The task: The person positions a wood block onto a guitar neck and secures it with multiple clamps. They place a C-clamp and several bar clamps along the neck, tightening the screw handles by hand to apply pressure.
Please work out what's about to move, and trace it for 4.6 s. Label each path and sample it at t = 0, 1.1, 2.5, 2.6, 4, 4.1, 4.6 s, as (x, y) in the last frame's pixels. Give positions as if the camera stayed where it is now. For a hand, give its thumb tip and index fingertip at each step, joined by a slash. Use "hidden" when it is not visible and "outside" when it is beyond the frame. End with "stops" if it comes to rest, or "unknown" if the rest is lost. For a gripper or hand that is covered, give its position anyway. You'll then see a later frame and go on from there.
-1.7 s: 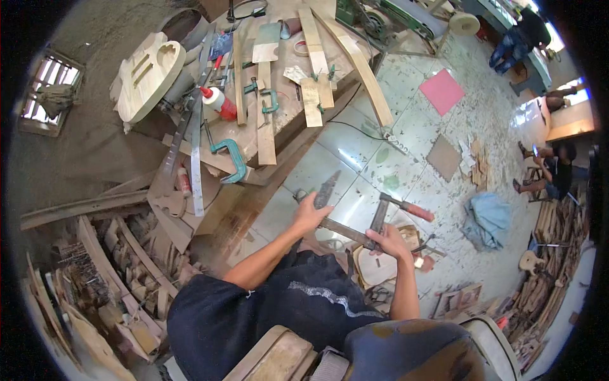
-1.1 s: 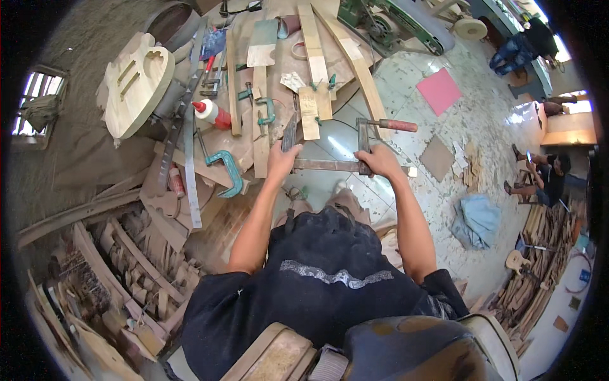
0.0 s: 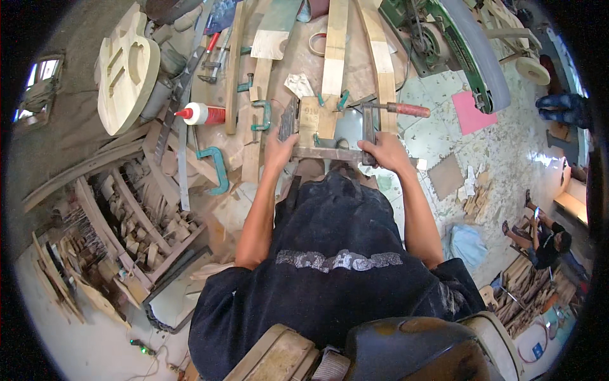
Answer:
steel bar clamp with red handle: (347, 150) (340, 147) (343, 130) (343, 129) (354, 128) (354, 129) (351, 136)
left hand: (295, 136)/(288, 131) (297, 132)/(294, 132) (297, 122)/(292, 120) (293, 123)/(282, 111) (342, 139)/(347, 122) (339, 139)/(344, 123) (334, 142)/(343, 124)
right hand: (359, 143)/(373, 153) (354, 138)/(365, 152) (351, 121)/(368, 132) (351, 121)/(368, 131) (370, 115)/(370, 120) (404, 117)/(400, 109) (391, 134)/(393, 124)

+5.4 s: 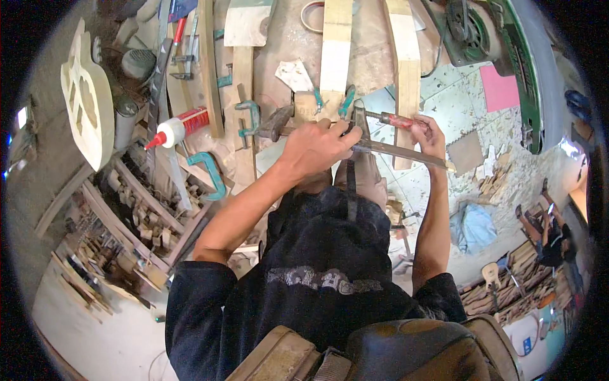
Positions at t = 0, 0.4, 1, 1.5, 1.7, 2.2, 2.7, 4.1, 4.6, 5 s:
steel bar clamp with red handle: (364, 140) (366, 140) (366, 146) (364, 146) (364, 150) (353, 177) (205, 156) (426, 153) (398, 134) (366, 108)
wooden guitar neck with clamped headstock blocks: (334, 71) (334, 71) (334, 71) (334, 71) (334, 71) (334, 71) (334, 71) (341, 63) (327, 52) (320, 45)
left hand: (345, 151)/(355, 131) (345, 149)/(352, 130) (345, 155)/(360, 137) (343, 156)/(359, 137) (344, 161)/(358, 141) (329, 201)/(335, 173) (217, 174)/(219, 163) (306, 151)/(299, 148) (295, 143)/(282, 136) (292, 137)/(276, 133)
right hand: (415, 125)/(413, 122) (414, 131)/(415, 121) (410, 129)/(415, 118) (414, 121)/(411, 117) (418, 122)/(415, 118) (431, 132)/(409, 123) (374, 105)/(371, 90) (426, 157)/(410, 143) (394, 144)/(382, 129) (361, 126)/(354, 115)

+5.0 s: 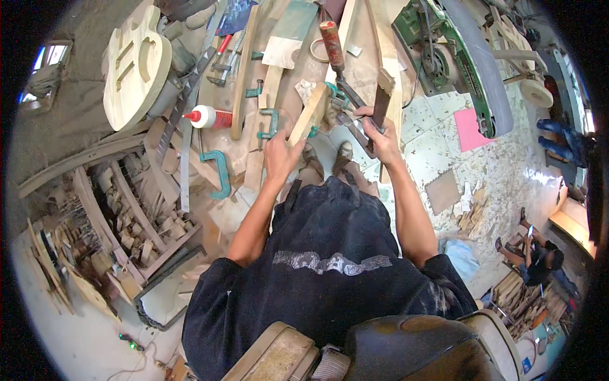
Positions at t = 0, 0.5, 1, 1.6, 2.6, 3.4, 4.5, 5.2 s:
steel bar clamp with red handle: (366, 110) (353, 95) (349, 95) (358, 105) stops
left hand: (303, 141)/(289, 138) (308, 140)/(293, 137) (307, 141)/(292, 135) (308, 143)/(293, 135) (309, 98)/(319, 107) (322, 107)/(329, 113) (355, 68)/(344, 75) (318, 72)/(322, 68)
right hand: (363, 121)/(357, 116) (355, 111)/(348, 107) (353, 108)/(345, 104) (361, 125)/(354, 116) (364, 128)/(357, 119) (365, 130)/(358, 120) (369, 125)/(359, 108) (363, 128)/(354, 109)

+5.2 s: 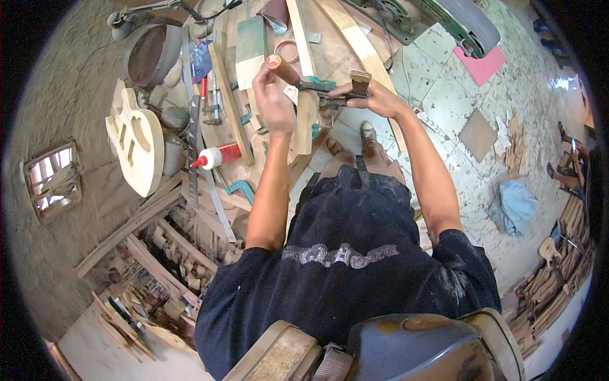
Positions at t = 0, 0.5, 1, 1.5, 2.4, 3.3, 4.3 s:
steel bar clamp with red handle: (333, 90) (336, 91) (337, 91) (338, 92) (348, 90) (340, 92) (324, 103)
wooden guitar neck with clamped headstock blocks: (308, 74) (309, 72) (312, 70) (314, 70) (314, 65) (303, 56) (303, 63)
left hand: (279, 79)/(282, 73) (308, 96)/(325, 99) (311, 100)/(322, 104) (311, 99)/(320, 104) (305, 99)/(307, 100) (315, 96)/(302, 94) (318, 92)/(306, 91)
right hand: (350, 108)/(333, 94) (354, 110)/(335, 97) (358, 109)/(337, 97) (356, 111)/(340, 101) (362, 107)/(349, 99) (358, 108)/(344, 97) (300, 80)/(286, 82)

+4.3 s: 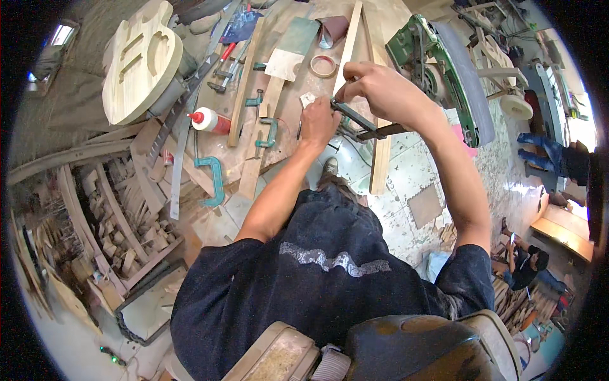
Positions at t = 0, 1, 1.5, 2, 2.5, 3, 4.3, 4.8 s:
steel bar clamp with red handle: (366, 126) (372, 127) (374, 128) (373, 126) (372, 126) (372, 127) (387, 138) (380, 135)
wooden guitar neck with clamped headstock blocks: (338, 84) (343, 74) (344, 80) (342, 78) (334, 99) (332, 99) (348, 100) (350, 101)
left hand: (337, 113)/(327, 107) (340, 114)/(332, 103) (344, 113)/(335, 103) (338, 111)/(330, 101) (334, 114)/(329, 103) (334, 113)/(328, 101) (314, 119)/(328, 126) (329, 126)/(338, 130)
right hand: (359, 97)/(347, 92) (348, 92)/(354, 83) (355, 98)/(362, 94) (344, 94)/(352, 82) (343, 89)/(351, 83) (344, 94)/(344, 80) (352, 136)/(351, 136) (354, 146)/(353, 147)

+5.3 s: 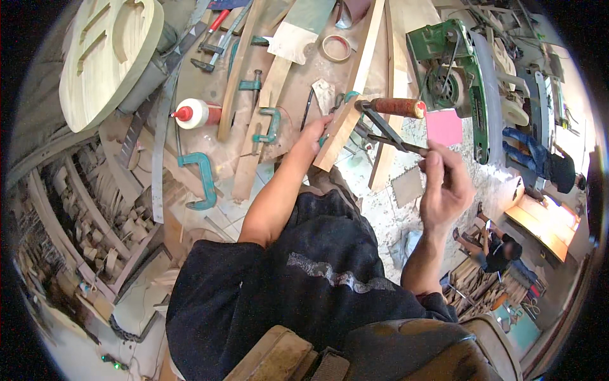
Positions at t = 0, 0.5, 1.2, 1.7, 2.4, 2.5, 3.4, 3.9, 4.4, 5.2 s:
steel bar clamp with red handle: (390, 133) (402, 143) (393, 135) (391, 135) (408, 145) (407, 146) (411, 148) (401, 143) (390, 135) (386, 133)
left hand: (333, 114)/(340, 120) (336, 93)/(334, 85) (413, 100)/(392, 105) (416, 92)/(398, 100) (439, 110)/(422, 110) (436, 100)/(424, 104) (437, 117)/(425, 118) (427, 106)/(405, 108) (400, 126)/(382, 113) (396, 122)/(379, 115)
right hand: (425, 155)/(424, 147) (438, 149)/(449, 130) (387, 142)/(394, 141) (385, 140)/(394, 137) (396, 144)/(396, 149) (399, 144)/(398, 147) (405, 149)/(405, 150) (398, 145)/(397, 149) (385, 145)/(391, 148) (379, 146)/(391, 139)

